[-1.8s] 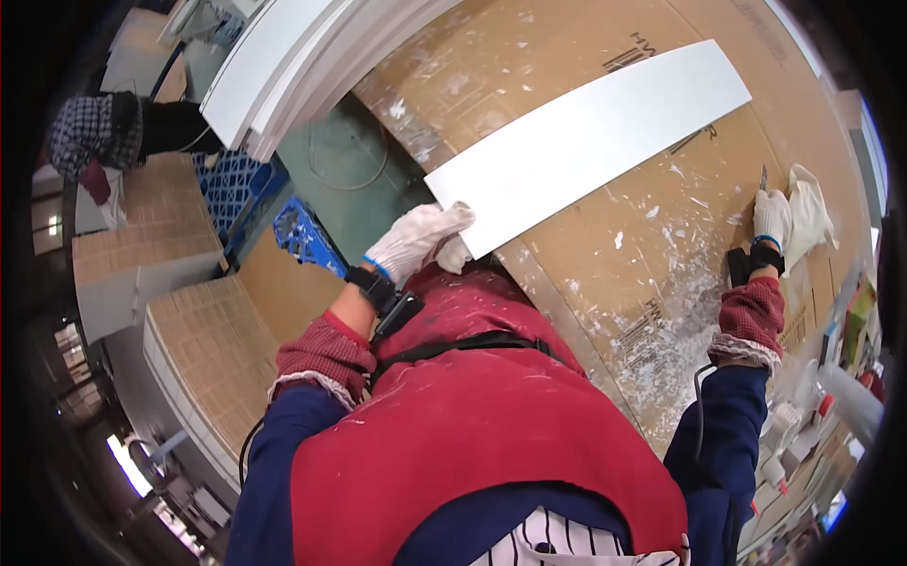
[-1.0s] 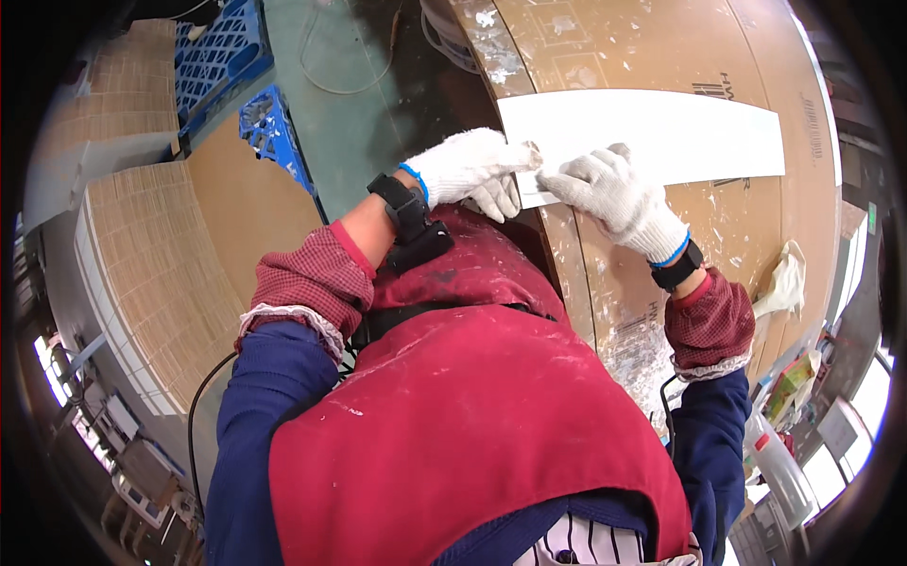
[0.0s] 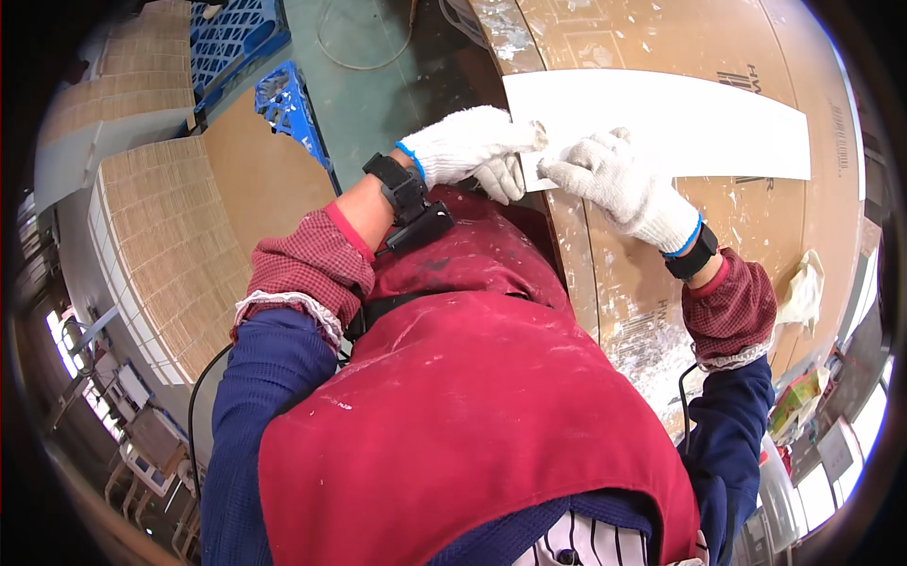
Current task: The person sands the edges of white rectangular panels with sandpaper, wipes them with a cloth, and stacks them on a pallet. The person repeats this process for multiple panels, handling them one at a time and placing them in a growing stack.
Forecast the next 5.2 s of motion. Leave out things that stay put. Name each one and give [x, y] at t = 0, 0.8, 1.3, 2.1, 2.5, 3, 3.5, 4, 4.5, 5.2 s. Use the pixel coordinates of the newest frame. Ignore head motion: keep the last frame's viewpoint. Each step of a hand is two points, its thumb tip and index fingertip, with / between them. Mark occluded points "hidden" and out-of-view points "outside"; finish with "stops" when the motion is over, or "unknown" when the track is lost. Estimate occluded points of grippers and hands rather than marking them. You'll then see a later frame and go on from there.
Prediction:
white rectangular panel: [669, 122] [671, 121] [678, 121] [689, 122] [690, 122] [692, 121] [695, 128] [685, 134] [703, 125] [673, 115]
thin metal scraper blade: [547, 177] [547, 185] [610, 82] [569, 89] [722, 216] stops
small blue sandpaper block: hidden hidden hidden hidden hidden [762, 301] [769, 297] [756, 243] [637, 144] [555, 91]
left hand: [537, 139]/[533, 164] [534, 139]/[532, 161] [541, 163]/[537, 171] [532, 170]/[519, 180] [535, 173]/[508, 189] [532, 172]/[500, 181] [545, 172]/[513, 190] [542, 173]/[519, 186] [555, 181]/[521, 192] [572, 191]/[548, 204]
right hand: [582, 185]/[546, 171] [579, 189]/[544, 175] [611, 115]/[606, 88] [583, 123]/[576, 107] [762, 280]/[774, 279] [765, 315]/[774, 317] [770, 292]/[770, 310] [760, 251]/[769, 219] [640, 152]/[649, 111] [532, 97]/[568, 58]

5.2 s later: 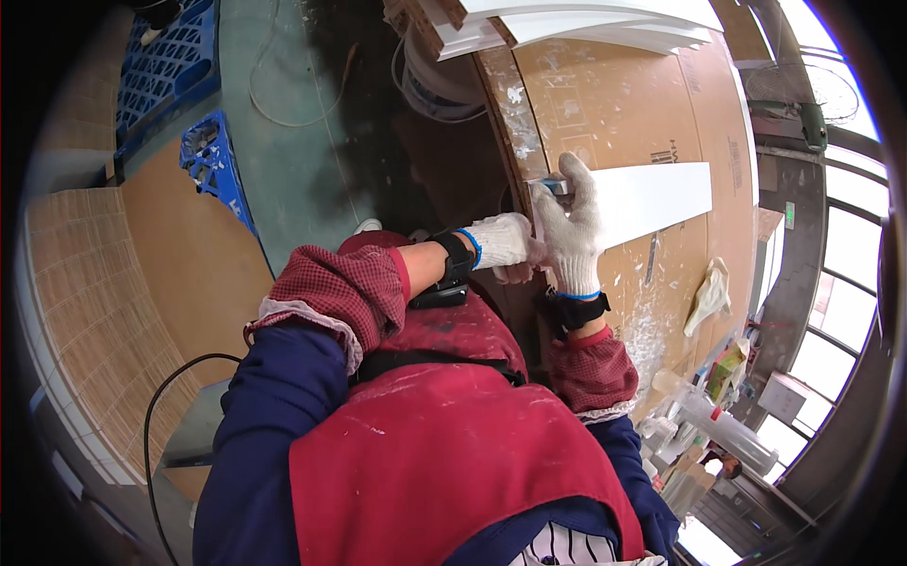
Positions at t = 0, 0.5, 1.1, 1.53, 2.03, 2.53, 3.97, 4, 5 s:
white rectangular panel: [631, 201] [632, 203] [644, 202] [622, 203] [568, 178] [554, 169] [553, 183] [554, 182] [596, 184]
small blue sandpaper block: [554, 187] [547, 177] [607, 201] [656, 279] [694, 261] [688, 232] [698, 237] [699, 237] [688, 282]
left hand: [555, 262]/[532, 272] [556, 264]/[535, 273] [555, 256]/[528, 270] [521, 228]/[499, 245] [396, 185]/[393, 183] [403, 189]/[391, 192] [405, 190]/[392, 196] [407, 189]/[394, 195] [430, 198]/[466, 161]
right hand: [537, 190]/[565, 160] [535, 181]/[551, 152] [602, 199]/[612, 180] [655, 275]/[656, 263] [685, 251]/[689, 248] [673, 229]/[684, 221] [685, 231]/[692, 231] [685, 230]/[692, 231] [686, 280]/[688, 277]

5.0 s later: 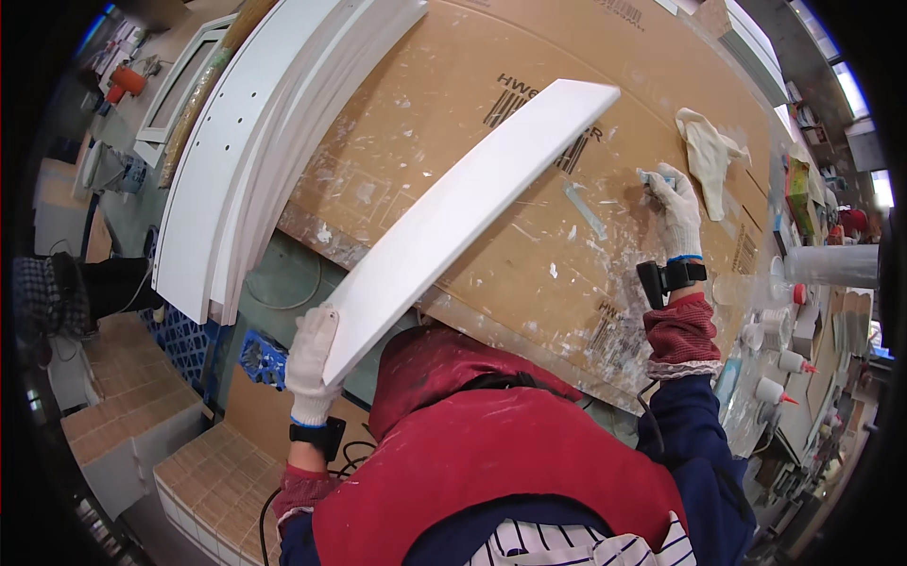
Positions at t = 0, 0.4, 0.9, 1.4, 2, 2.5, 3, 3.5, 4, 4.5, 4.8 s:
white rectangular panel: [461, 205] [428, 204] [432, 202] [437, 205] [431, 201] [425, 214] [415, 240] [431, 214] [435, 228] [398, 207] [394, 214]
small blue sandpaper block: [653, 180] [621, 182] [603, 170] [589, 85] [622, 103] stops
cream wiping cloth: [710, 156] [710, 156] [710, 156] [710, 156] [713, 123] [698, 113] [422, 156] [552, 56] [516, 52] [399, 252] [373, 286]
left hand: [343, 349]/[332, 315] [334, 341]/[338, 337] [341, 337]/[346, 331] [344, 342]/[346, 332] [321, 335]/[336, 319] [316, 338]/[330, 319] [321, 342]/[337, 320] [319, 348]/[332, 330] [331, 364]/[335, 345] [275, 353]/[325, 299] [278, 356]/[325, 297]
right hand: [654, 176]/[658, 167] [620, 177]/[622, 166] [602, 167]/[602, 155] [577, 86]/[584, 76] [672, 106]/[695, 91] [678, 107]/[677, 95] [403, 190]/[390, 171] [517, 54]/[519, 47] [487, 52]/[492, 53] [382, 315]/[358, 307] [383, 290]/[357, 266]

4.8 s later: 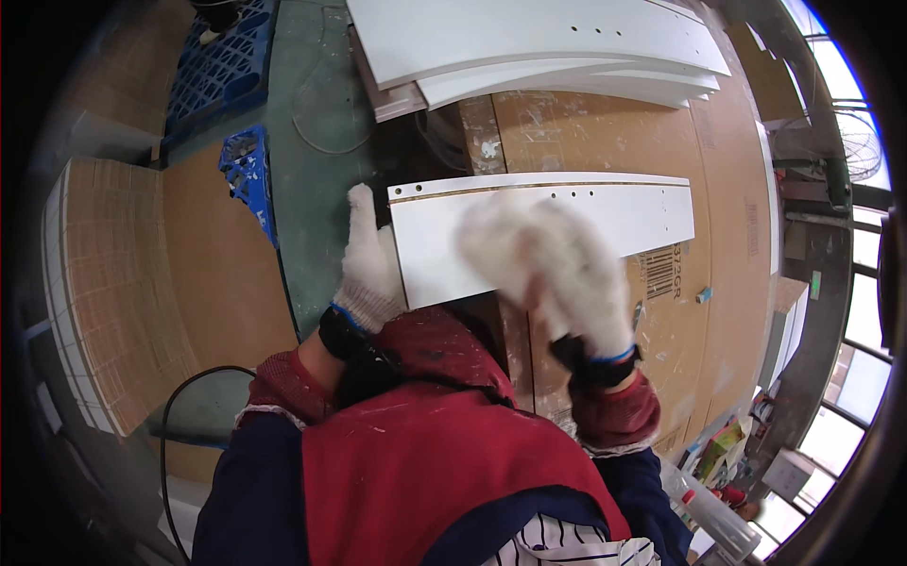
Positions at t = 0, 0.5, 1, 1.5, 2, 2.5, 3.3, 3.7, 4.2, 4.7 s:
white rectangular panel: [595, 219] [558, 230] [558, 228] [580, 226] [571, 231] [611, 225] [580, 258] [638, 246] [613, 75] [562, 46]
cream wiping cloth: [517, 238] [399, 296] [396, 303] [491, 270] [677, 254] [473, 193] [743, 222] [732, 309] stops
left hand: [355, 187]/[454, 193] [399, 235]/[433, 213] [366, 199]/[433, 209] [429, 237]/[441, 221] [420, 256]/[430, 229] [461, 299]/[474, 243] [469, 297]/[486, 242] [408, 301]/[451, 232] [332, 109]/[360, 87] [365, 74]/[336, 111]
right hand: [540, 256]/[542, 219] [407, 282]/[384, 239] [399, 305]/[365, 286] [519, 242]/[515, 203] [712, 237]/[711, 231] [462, 255]/[455, 225] [777, 227]/[793, 203] [787, 311]/[778, 296] [783, 130]/[775, 126] [731, 69]/[724, 92]

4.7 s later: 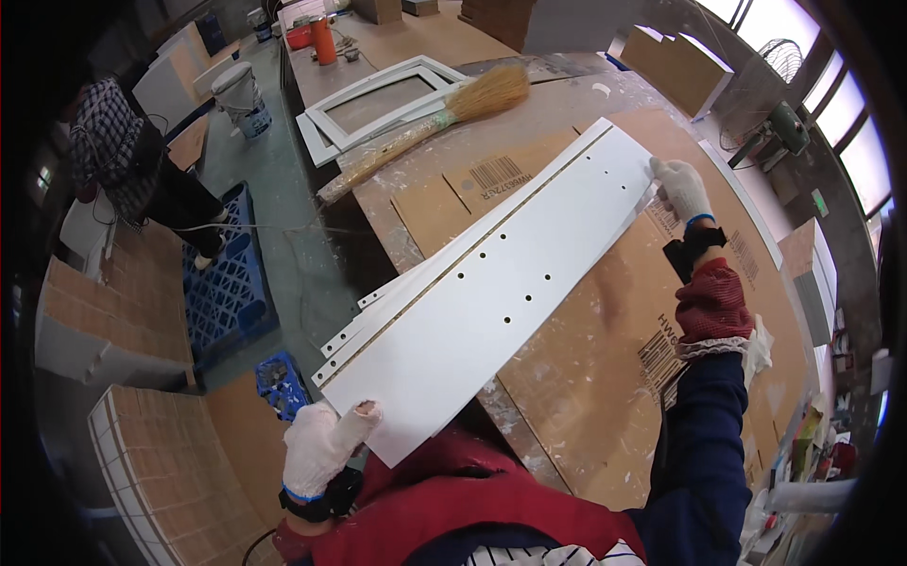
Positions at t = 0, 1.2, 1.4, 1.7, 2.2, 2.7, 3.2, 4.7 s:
white rectangular panel: [503, 283] [506, 292] [505, 299] [501, 303] [496, 305] [448, 380] [373, 489] outside
bundle of white panels: [453, 255] [487, 279] [496, 276] [499, 270] [494, 268] [444, 339] [350, 498] outside
left hand: [369, 404]/[359, 416] [322, 328]/[345, 322] [309, 326]/[333, 312] [272, 315]/[316, 303] [259, 318]/[306, 302] [228, 375]/[258, 355] [248, 508]/[256, 490] outside
right hand: [655, 155]/[659, 181] [683, 175]/[664, 187] [680, 174]/[652, 190] [694, 192]/[662, 209] [698, 205]/[663, 221] [723, 259]/[685, 257] [387, 294]/[389, 303] outside

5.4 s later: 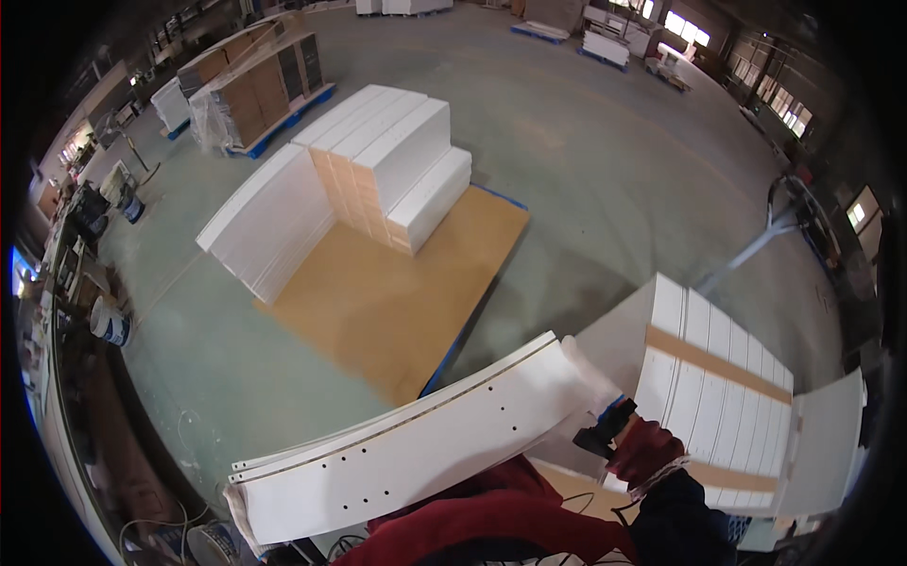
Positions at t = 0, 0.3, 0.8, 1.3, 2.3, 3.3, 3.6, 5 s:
white rectangular panel: [411, 453] [426, 353] [463, 217] [461, 190] [441, 196] [453, 224] [448, 208] [470, 205]
bundle of white panels: [407, 446] [425, 346] [460, 215] [459, 190] [439, 196] [451, 224] [446, 208] [470, 205]
left hand: [229, 486]/[253, 470] [243, 422]/[264, 407] [331, 287]/[339, 289] [374, 255]/[379, 263] [382, 237]/[387, 246] [379, 252]/[400, 269] [419, 235]/[411, 246] [390, 299]/[392, 305]
right hand: [570, 339]/[536, 356] [561, 237]/[534, 261] [554, 131]/[538, 152] [506, 117]/[500, 137] [478, 130]/[479, 143] [500, 158]/[489, 156] [495, 172]/[487, 164] [483, 146]/[482, 156]

